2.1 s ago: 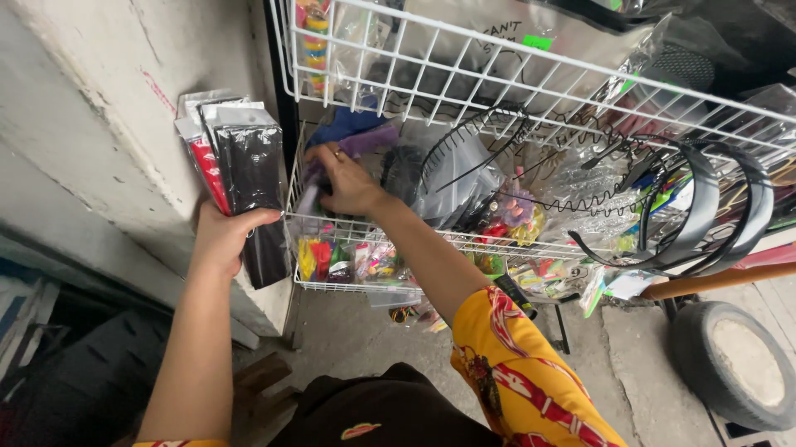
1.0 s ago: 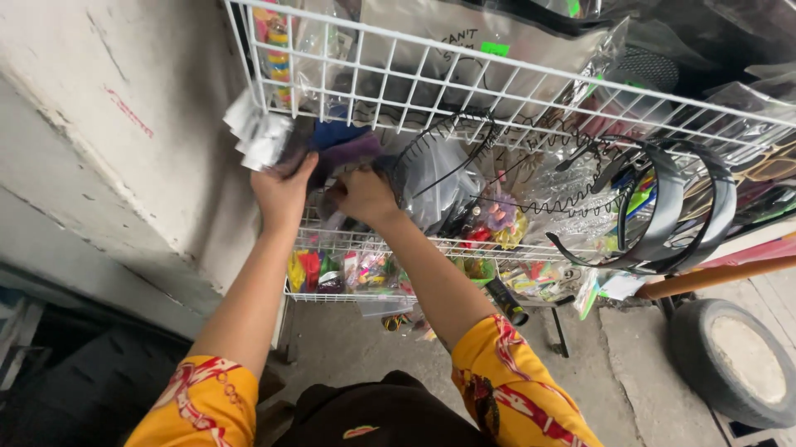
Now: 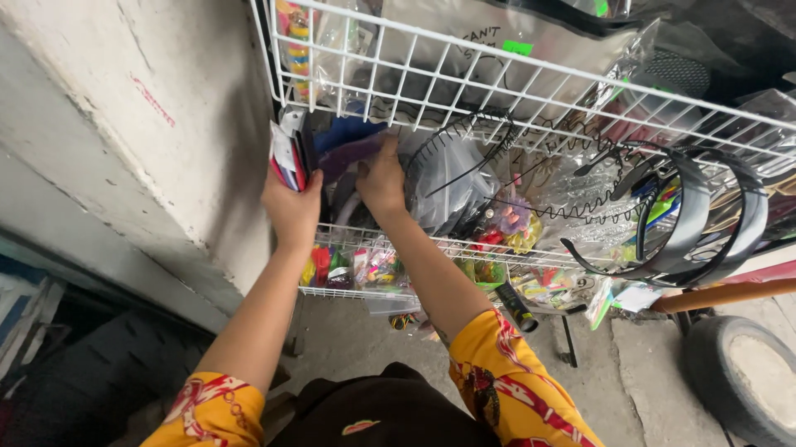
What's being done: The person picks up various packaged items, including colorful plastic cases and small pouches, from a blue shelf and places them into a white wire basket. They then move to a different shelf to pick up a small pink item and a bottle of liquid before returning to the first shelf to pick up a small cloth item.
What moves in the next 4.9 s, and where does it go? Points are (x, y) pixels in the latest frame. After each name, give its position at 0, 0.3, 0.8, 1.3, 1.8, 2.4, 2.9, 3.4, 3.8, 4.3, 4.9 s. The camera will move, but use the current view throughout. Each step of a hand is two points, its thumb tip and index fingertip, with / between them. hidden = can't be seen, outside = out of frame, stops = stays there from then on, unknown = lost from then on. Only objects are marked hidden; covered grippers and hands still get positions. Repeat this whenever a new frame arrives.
stack of black, red and blue flat packets: (292, 151) (274, 153) (277, 147) (274, 156) (269, 149) (270, 161) (270, 161) (269, 158) (279, 171) stops
purple packet: (352, 151) (338, 162) (310, 117) (319, 130) (311, 131) stops
dark blue packet: (346, 130) (346, 130) (346, 130) (346, 130) (347, 122) (328, 120) (340, 133) (340, 133) (340, 133) (340, 133) hidden
left hand: (317, 169)/(279, 157) (302, 175)/(272, 170) (307, 169)/(299, 160) (299, 172)/(288, 168) (309, 171)/(258, 144) (306, 181)/(256, 157) (290, 174)/(278, 176) (286, 177)/(268, 166) (298, 235)/(244, 210) (211, 365)/(178, 362) outside
right hand: (361, 162)/(380, 136) (371, 157)/(378, 139) (321, 162)/(306, 132) (322, 164)/(336, 122) (336, 129)/(357, 124) (329, 132)/(338, 121) (305, 202)/(307, 154) (318, 197)/(316, 157) (338, 263)/(320, 245) (356, 281)/(345, 270) outside

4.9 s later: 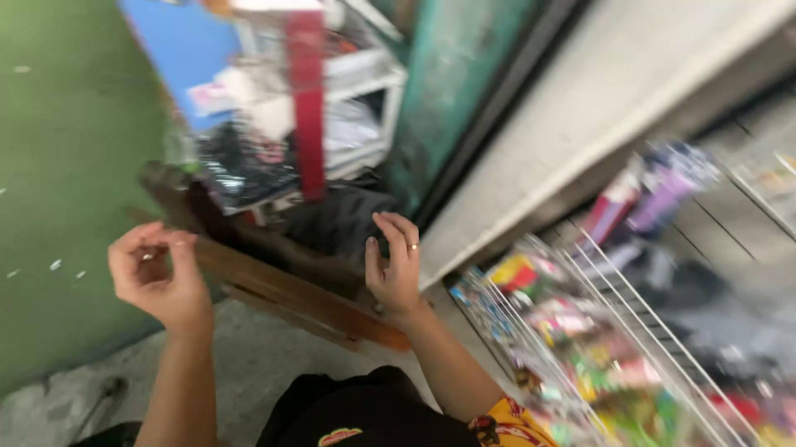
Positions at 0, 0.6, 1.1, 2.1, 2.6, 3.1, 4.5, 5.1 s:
pink and white pack in clear plastic bag: (211, 97) (211, 97) (238, 108) outside outside outside outside outside
left hand: (173, 232)/(154, 232) outside outside outside outside outside outside outside
right hand: (373, 239)/(377, 217) (150, 171)/(142, 135) (235, 105)/(275, 90) outside outside outside outside outside

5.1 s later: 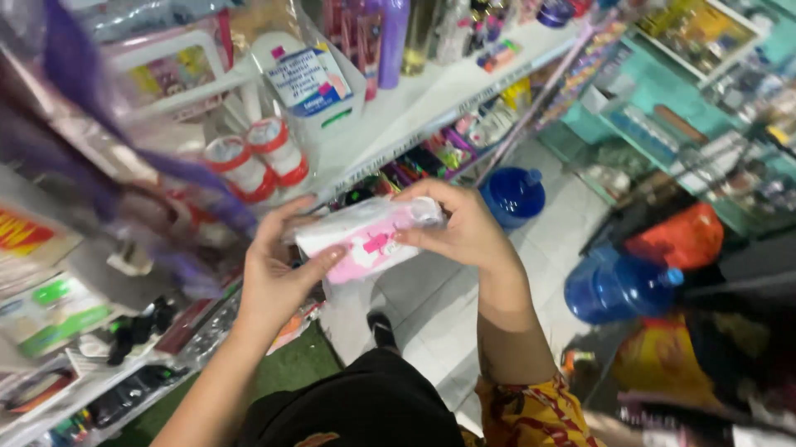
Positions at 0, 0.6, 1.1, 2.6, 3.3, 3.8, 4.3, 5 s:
pink and white pack in clear plastic bag: (367, 242) (296, 12) (194, 42) (175, 66) (216, 15) outside outside (300, 23)
blue and white Salonpas box: (307, 82) (307, 82) (307, 82) (307, 82) (311, 81) (321, 70) (293, 93) (302, 91)
left hand: (343, 253)/(319, 200) (341, 151)/(326, 138) (344, 140)/(342, 131) (344, 148)/(338, 133) (345, 123)/(339, 100) (370, 90)/(351, 70) (342, 52)/(324, 36) (355, 73)/(348, 39)
right hand: (399, 237)/(400, 199) (295, 9)/outside (208, 45)/(205, 17) (180, 69)/(149, 33) outside outside outside outside

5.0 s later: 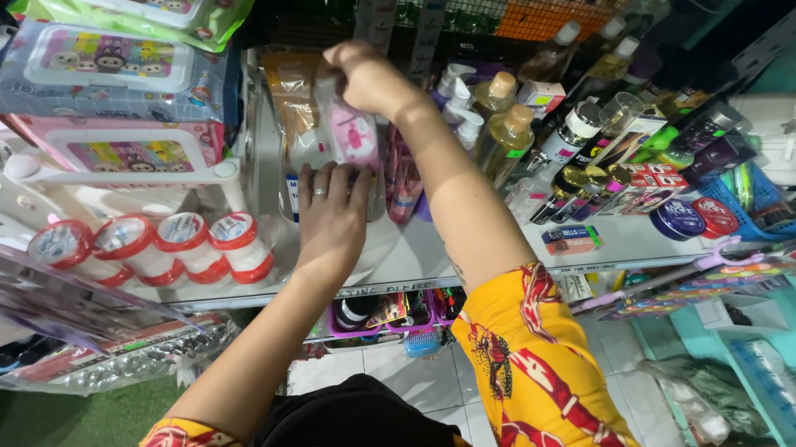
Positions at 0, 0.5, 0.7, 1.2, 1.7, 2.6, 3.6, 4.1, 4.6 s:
pink and white pack in clear plastic bag: (351, 129) (337, 63) (334, 132) (353, 142) (351, 141) (316, 146) hidden hidden hidden
blue and white Salonpas box: (298, 194) (323, 212) (297, 200) (339, 191) (339, 189) (346, 195) hidden hidden hidden
left hand: (357, 200)/(364, 168) (352, 233)/(358, 204) (354, 212)/(361, 181) (355, 207)/(336, 159) (340, 201)/(317, 145) (366, 244)/(348, 212) outside outside unknown
right hand: (346, 83)/(325, 73) (389, 3)/outside (339, 66)/(325, 56) (358, 122)/(344, 87) (362, 134)/(342, 106) (365, 97)/(360, 77) outside unknown

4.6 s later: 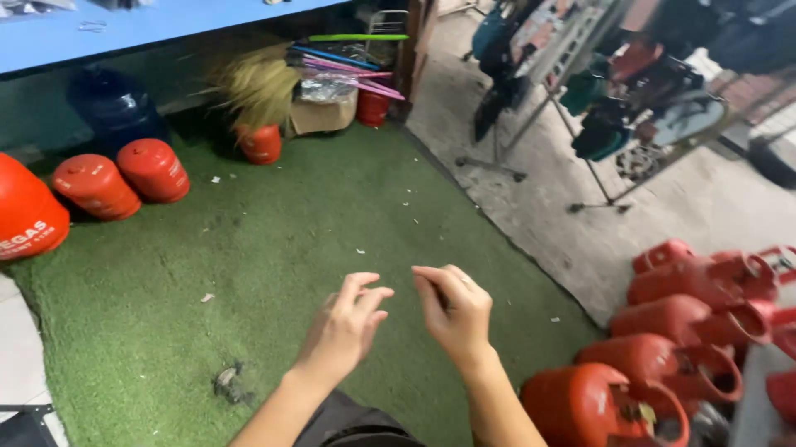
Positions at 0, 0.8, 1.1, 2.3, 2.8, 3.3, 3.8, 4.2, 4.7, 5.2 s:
beige cloth with dark trim: hidden outside outside outside outside outside outside (200, 2) (173, 12) (163, 35)
left hand: (382, 313)/(387, 293) (307, 52)/(305, 33) (304, 21)/(291, 2) outside outside outside (177, 35)/(167, 32) (119, 40)/(88, 29) (99, 46)/(79, 51) (113, 72)/(110, 75)
right hand: (422, 275)/(420, 268) (333, 50)/(333, 50) (338, 18)/(338, 19) outside outside (310, 3)/outside (255, 14)/outside (215, 23)/(196, 3) (190, 27)/(165, 15) (169, 35)/(161, 35)

